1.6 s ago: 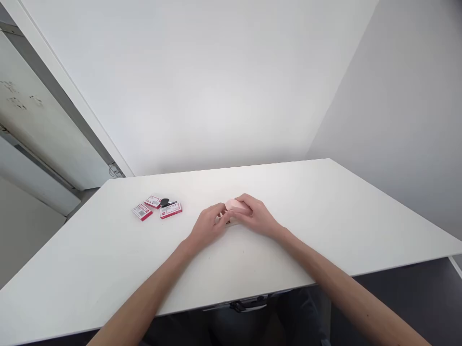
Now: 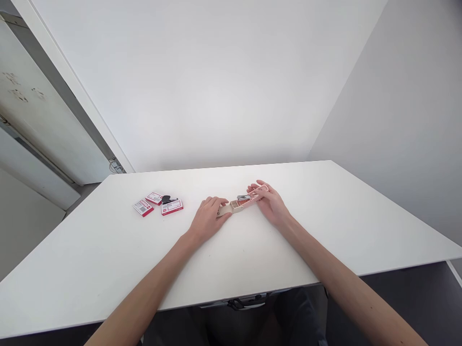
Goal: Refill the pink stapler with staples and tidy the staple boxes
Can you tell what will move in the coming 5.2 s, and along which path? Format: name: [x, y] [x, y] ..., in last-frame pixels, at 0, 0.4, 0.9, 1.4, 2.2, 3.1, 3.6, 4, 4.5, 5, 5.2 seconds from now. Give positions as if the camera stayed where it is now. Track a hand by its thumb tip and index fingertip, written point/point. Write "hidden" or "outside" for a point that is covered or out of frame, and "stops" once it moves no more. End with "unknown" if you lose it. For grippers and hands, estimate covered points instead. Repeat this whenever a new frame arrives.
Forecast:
red and white staple box: [172, 207] [172, 207] [172, 207] [175, 206] [200, 218] [224, 211] [227, 202] [231, 202] [227, 203] [227, 209] [225, 213]
left hand: [229, 213]/[228, 206] [227, 209]/[226, 202] [216, 211]/[213, 194] [178, 225]/[177, 208] [204, 219]/[199, 207] [225, 216]/[223, 207] [210, 206]/[219, 200] [211, 203]/[220, 199] [214, 202]/[217, 205] [219, 211]/[222, 209] [221, 212]/[223, 209]
right hand: [256, 189]/[259, 182] [261, 191]/[262, 187] [262, 194]/[262, 189] [263, 193]/[265, 189] [236, 220]/[235, 222] [231, 210]/[231, 209] [245, 202]/[233, 204] [244, 200]/[235, 197] [239, 197]/[230, 197] [234, 207]/[224, 204] [231, 211]/[226, 211]

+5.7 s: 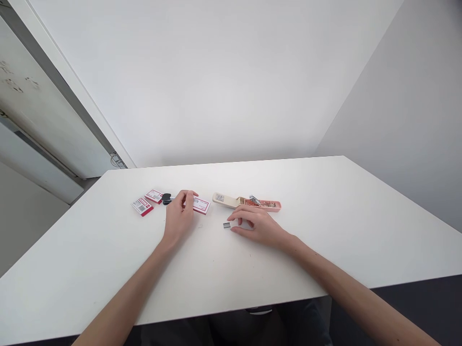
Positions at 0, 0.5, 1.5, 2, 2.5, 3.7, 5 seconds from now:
red and white staple box: [199, 205] [193, 205] [177, 209] stops
strip of metal staples: [227, 225] [230, 228] [231, 221] [234, 218] [254, 192] [246, 197] [240, 211]
left hand: [192, 193]/[197, 200] [193, 201]/[195, 199] [228, 222]/[228, 224] [230, 215]/[228, 222] [219, 214]/[224, 201] [220, 216]/[223, 203] [227, 216]/[228, 221]
right hand: [234, 228]/[229, 224] [233, 231]/[228, 235] [234, 222]/[232, 221] [234, 220]/[233, 219] [257, 194]/[252, 191] [252, 199]/[249, 199] [246, 207]/[243, 215]

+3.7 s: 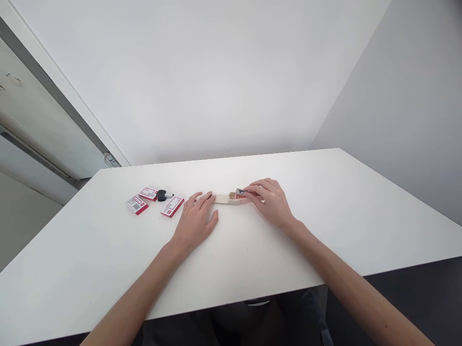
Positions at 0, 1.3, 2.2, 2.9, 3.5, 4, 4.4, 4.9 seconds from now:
strip of metal staples: [240, 191] [234, 205] [227, 218] [249, 192] [248, 193] [246, 191] hidden hidden
left hand: [216, 212]/[218, 198] [222, 212]/[224, 216] [224, 216]/[222, 216] [217, 211]/[218, 198] [218, 211]/[219, 198] [218, 212]/[219, 198] [217, 213]/[220, 199] [218, 219]/[224, 203]
right hand: [248, 193]/[245, 193] [241, 202]/[238, 210] [229, 219]/[228, 219] [252, 193]/[252, 194] [251, 195]/[252, 197] [247, 192]/[253, 197] [257, 193]/[257, 188] [248, 191]/[249, 184]

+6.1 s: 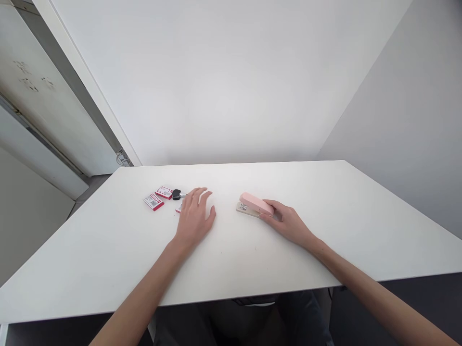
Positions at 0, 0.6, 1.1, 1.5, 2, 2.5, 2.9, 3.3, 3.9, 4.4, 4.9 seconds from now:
pink stapler: [255, 206] [261, 209] [261, 208] [258, 203] [253, 194] [253, 198] [253, 198] [253, 199] [256, 198] stops
red and white staple box: [182, 207] [189, 204] [196, 205] [196, 204] [212, 203] [242, 205] [247, 208] stops
red and white staple box: [154, 202] [154, 202] [154, 202] [154, 202] [154, 202] [154, 202] [154, 202] [149, 201] [174, 214] [231, 202] [245, 199]
red and white staple box: [165, 192] [165, 192] [165, 192] [165, 192] [165, 192] [165, 192] [165, 192] [160, 191] [183, 205] [243, 201] [244, 210]
left hand: [212, 207]/[214, 193] [189, 213]/[185, 202] [194, 214]/[192, 204] [194, 212]/[192, 202] [208, 211]/[206, 201] [245, 216]/[244, 202] [222, 201]/[222, 192] [171, 203]/[167, 187] [189, 213]/[179, 195] [244, 213]/[238, 181] [257, 220]/[250, 175]
right hand: [264, 213]/[260, 205] [269, 219]/[264, 211] [269, 216]/[264, 208] [266, 210]/[261, 204] [259, 202]/[258, 197] [256, 218]/[253, 189] [256, 211]/[257, 186] [258, 203]/[259, 186] [260, 201]/[260, 186] stops

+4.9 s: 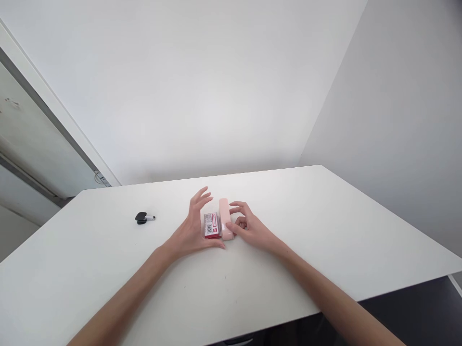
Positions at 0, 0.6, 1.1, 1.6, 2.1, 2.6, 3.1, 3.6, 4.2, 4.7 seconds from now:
black staple remover: [144, 218] [144, 218] [144, 218] [146, 218] [158, 216] [200, 211] [208, 213] [209, 213] stops
left hand: [225, 248]/[213, 197] [212, 237]/[204, 202] [213, 240]/[206, 203] [150, 209]/[156, 207] [162, 212]/[162, 215] [200, 205]/[202, 208] [204, 209]/[207, 205] [206, 209]/[208, 208] [199, 207]/[207, 203] [181, 201]/[186, 201]
right hand: [228, 224]/[229, 207] [228, 224]/[229, 208] [227, 223]/[228, 209] [227, 225]/[229, 211] [227, 225]/[228, 212] [226, 224]/[228, 212] [226, 224]/[227, 212] [225, 225]/[227, 213] [229, 220]/[231, 210] [211, 254]/[197, 234]

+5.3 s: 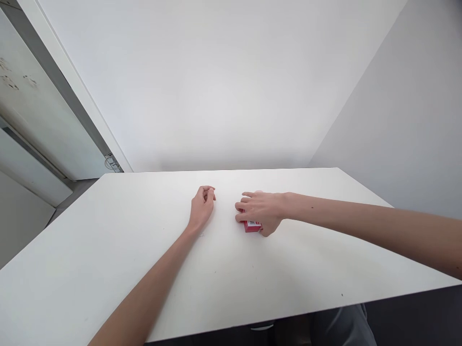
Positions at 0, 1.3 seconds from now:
right hand: [262, 230]/[248, 225] [331, 231]/[323, 233]

